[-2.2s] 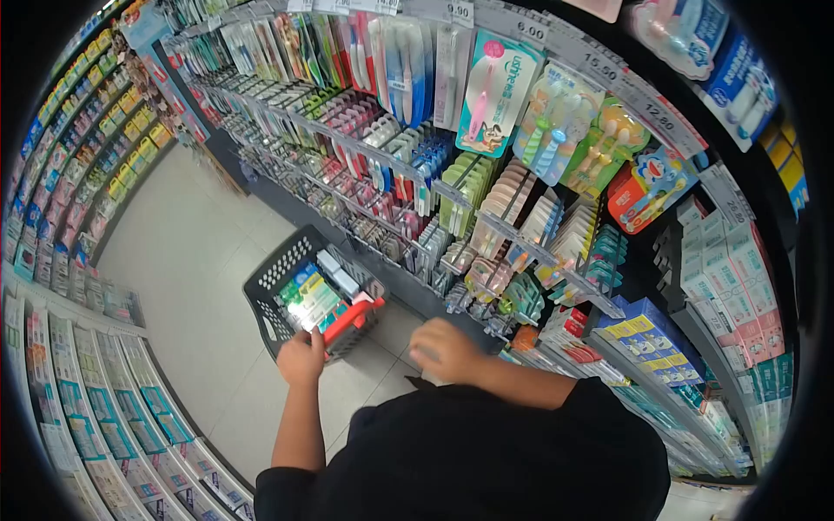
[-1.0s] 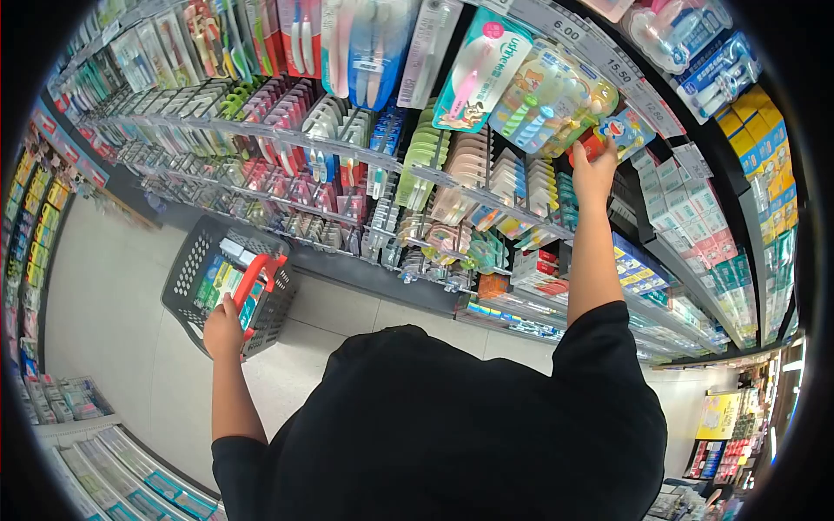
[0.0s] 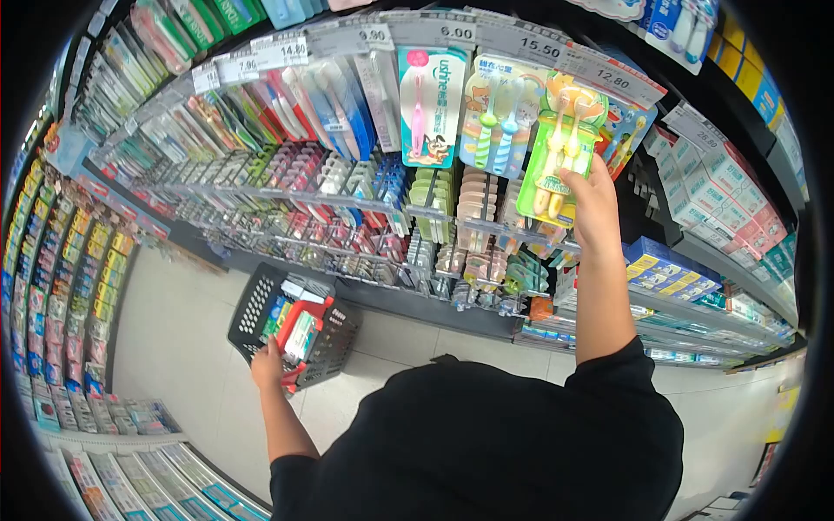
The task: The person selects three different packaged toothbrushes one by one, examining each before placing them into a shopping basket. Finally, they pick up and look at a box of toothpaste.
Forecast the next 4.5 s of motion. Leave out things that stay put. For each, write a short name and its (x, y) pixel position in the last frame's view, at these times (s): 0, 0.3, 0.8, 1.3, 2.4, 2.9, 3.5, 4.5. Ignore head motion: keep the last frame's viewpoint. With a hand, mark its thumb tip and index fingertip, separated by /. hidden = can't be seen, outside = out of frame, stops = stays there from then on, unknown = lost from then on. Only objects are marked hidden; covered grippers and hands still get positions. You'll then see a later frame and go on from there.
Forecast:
dark shopping basket with red handle: (293, 324) (299, 327) (300, 333) (302, 338) (295, 346) (308, 339) (316, 338) (304, 342)
green children's toothbrush twin pack: (562, 150) (572, 157) (586, 176) (586, 185) (399, 301) (444, 292) (511, 273) (541, 220)
left hand: (271, 336)/(277, 351) (279, 342)/(286, 358) (291, 348)/(302, 367) (310, 362)/(321, 380) (316, 363)/(320, 379) stops
right hand: (563, 167)/(564, 145) (577, 175)/(574, 147) (587, 211)/(587, 175) (597, 226)/(595, 191) (428, 330)/(418, 307) (488, 284)/(445, 285) (530, 274)/(484, 293) (561, 216)/(542, 202)

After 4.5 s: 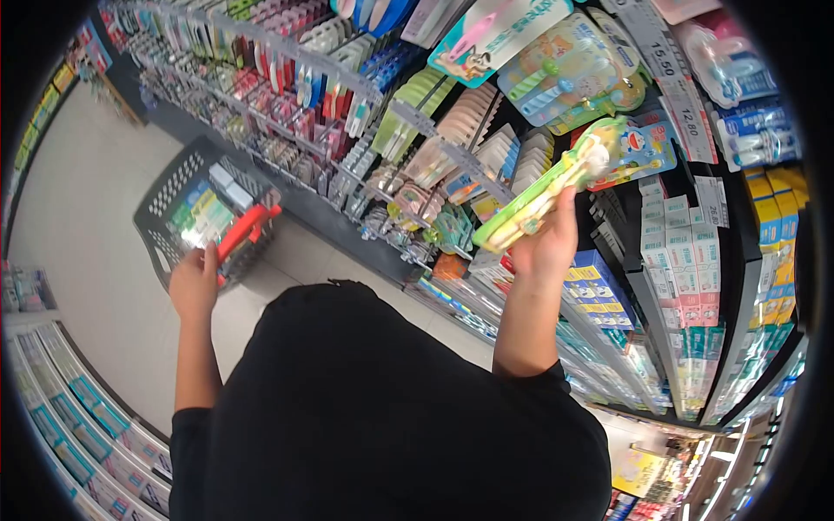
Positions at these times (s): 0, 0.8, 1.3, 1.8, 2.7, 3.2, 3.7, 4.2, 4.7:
dark shopping basket with red handle: (206, 215) (201, 223) (213, 225) (206, 229) (187, 228) (202, 238) (190, 224) (179, 218) (160, 204)
green children's toothbrush twin pack: (553, 184) (589, 163) (599, 169) (600, 172) (596, 121) stops
left hand: (211, 244)/(207, 261) (211, 245)/(205, 259) (208, 243)/(201, 257) (210, 244)/(204, 258) (210, 249)/(203, 266) (230, 273)/(215, 273) (230, 287)/(219, 287) (224, 278)/(221, 274) (208, 256)/(205, 253)
right hand: (567, 191)/(551, 169) (604, 162)/(596, 153) (615, 168)/(603, 158) (615, 168)/(609, 156) (602, 146)/(622, 149) (331, 302)/(330, 294) (236, 279)/(221, 258) (229, 264)/(230, 250) (212, 243)/(215, 227)

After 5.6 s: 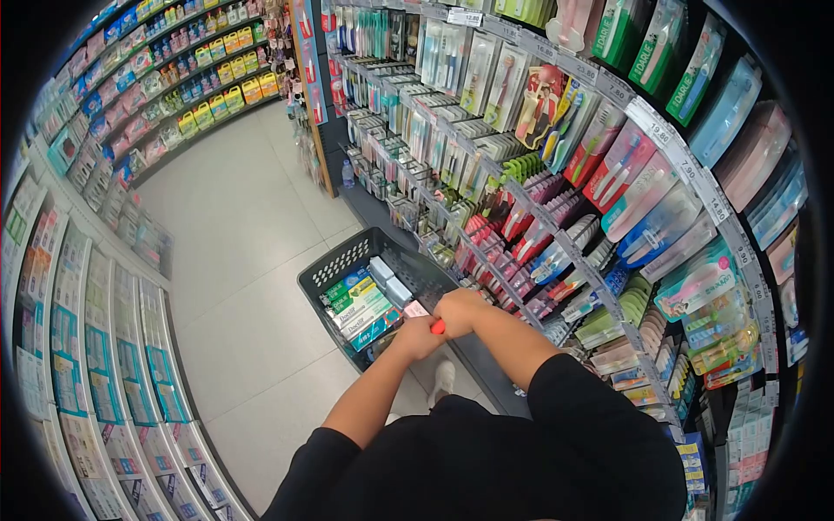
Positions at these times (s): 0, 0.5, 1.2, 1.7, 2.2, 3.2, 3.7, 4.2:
dark shopping basket with red handle: (364, 297) (347, 273) (322, 210) (315, 182) (307, 168) (263, 144) (257, 130) (263, 121)
left hand: (446, 337)/(436, 328) (416, 304)/(408, 295) (355, 243)/(351, 239) (328, 218)/(323, 219) (317, 204)/(310, 202) (291, 159)/(290, 163) (279, 141)/(277, 146) (267, 137)/(267, 139)
right hand: (448, 335)/(446, 323) (422, 301)/(420, 292) (361, 238)/(363, 234) (337, 211)/(339, 210) (324, 193)/(325, 194) (291, 155)/(297, 152) (283, 144)/(285, 138) (326, 72)/(332, 59)

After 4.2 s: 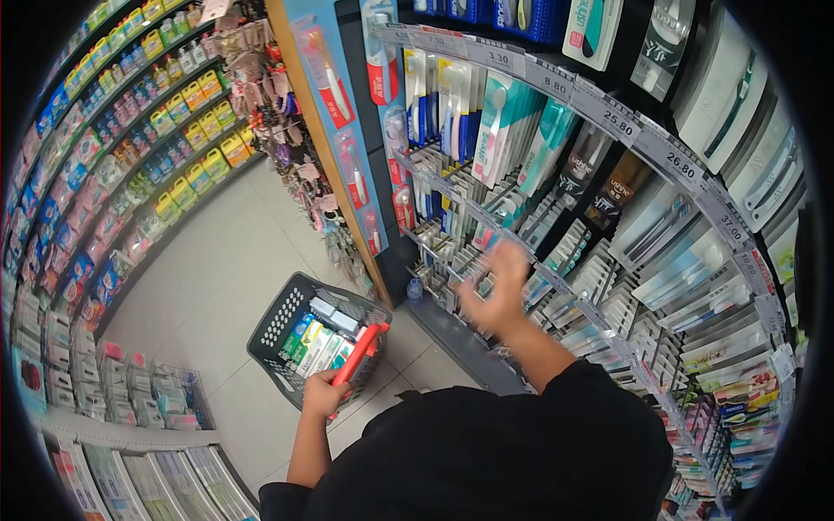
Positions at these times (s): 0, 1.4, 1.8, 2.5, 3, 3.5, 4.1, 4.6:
black and silver toothbrush twin pack: (581, 165) (585, 215) (467, 295) (358, 347) (340, 346) (336, 348) (334, 343) (313, 345)
left hand: (349, 385)/(345, 377) (325, 368)/(328, 381) (318, 387)/(320, 393) (293, 405)/(295, 402) (289, 403)/(288, 402) (287, 401)/(285, 400) stops
right hand: (468, 282)/(485, 255) (574, 226)/(574, 219) (456, 313)/(454, 303) (368, 343)/(323, 365) (342, 343)/(303, 377) (339, 341)/(302, 371) (331, 334)/(303, 362) (308, 356)/(310, 359)

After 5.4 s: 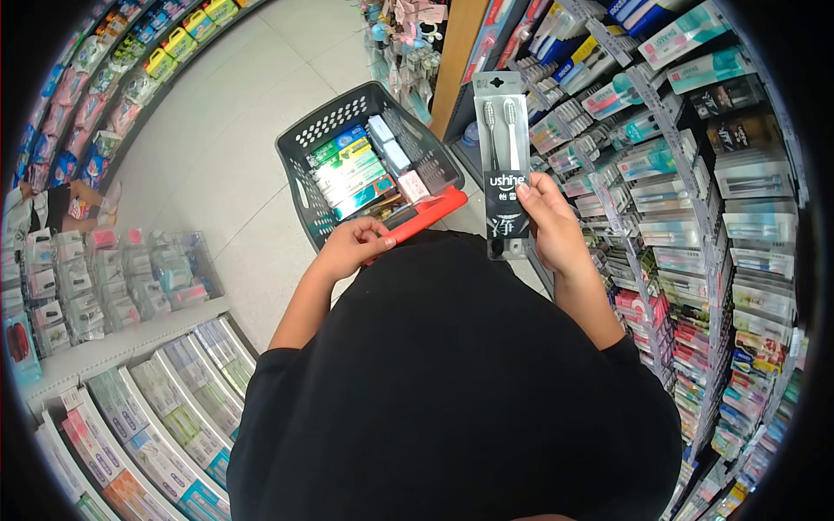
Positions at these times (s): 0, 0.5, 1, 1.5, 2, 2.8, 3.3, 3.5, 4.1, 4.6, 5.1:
black and silver toothbrush twin pack: (504, 167) (527, 165) (488, 182) (496, 192) (661, 161) (731, 117) (730, 101) (730, 101) (730, 101) (730, 101) hidden
gold and black toothbrush twin pack: (743, 133) (743, 133) (743, 133) (743, 133) (743, 133) (743, 133) (743, 133) (743, 133) (749, 155) (743, 202) (708, 240)
left hand: (393, 242)/(385, 239) (394, 239)/(392, 239) (414, 195)/(398, 143) (497, 158)/(500, 168) (522, 174)/(506, 152) (492, 179)/(480, 175) (487, 180)/(476, 178) (486, 180)/(474, 175) (481, 176)/(466, 163) (477, 179)/(464, 163) (489, 177)/(466, 166)
right hand: (522, 185)/(511, 183) (545, 186)/(533, 176) (498, 203)/(504, 179) (543, 201)/(549, 154) (690, 143)/(701, 122) unknown

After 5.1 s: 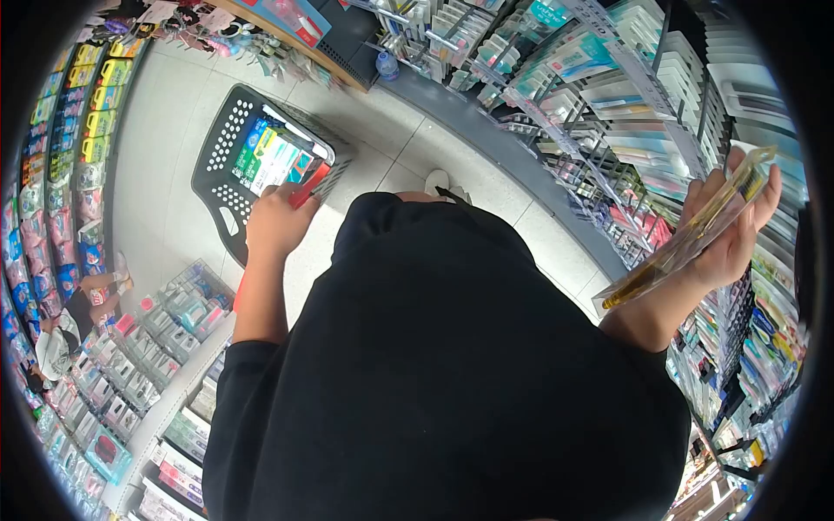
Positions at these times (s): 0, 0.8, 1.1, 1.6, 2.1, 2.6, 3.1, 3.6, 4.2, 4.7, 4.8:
dark shopping basket with red handle: (267, 162) (271, 160) (274, 160) (271, 163) (275, 166) (278, 168) (277, 166) (273, 167) (267, 165) (248, 165) (248, 167)
gold and black toothbrush twin pack: (687, 232) (631, 177) (606, 156) (610, 185) (621, 197) (708, 258) (718, 248) (715, 253) (706, 256) hidden hidden
left hand: (315, 199)/(296, 190) (295, 219)/(280, 227) (294, 219)/(279, 227) (294, 219)/(277, 224) (300, 218)/(283, 223) (303, 219)/(286, 226) (292, 211)/(278, 218) (286, 210)/(276, 216) (282, 209)/(277, 221) (279, 208)/(262, 215) (278, 208)/(263, 215)
right hand: (752, 222)/(764, 162) (671, 156)/(665, 75) (629, 140)/(642, 81) (627, 159)/(670, 116) (650, 184)/(678, 135) (772, 247)/(765, 201) (770, 228)/(762, 201) (774, 232)/(747, 207) (769, 234)/(763, 166) unknown

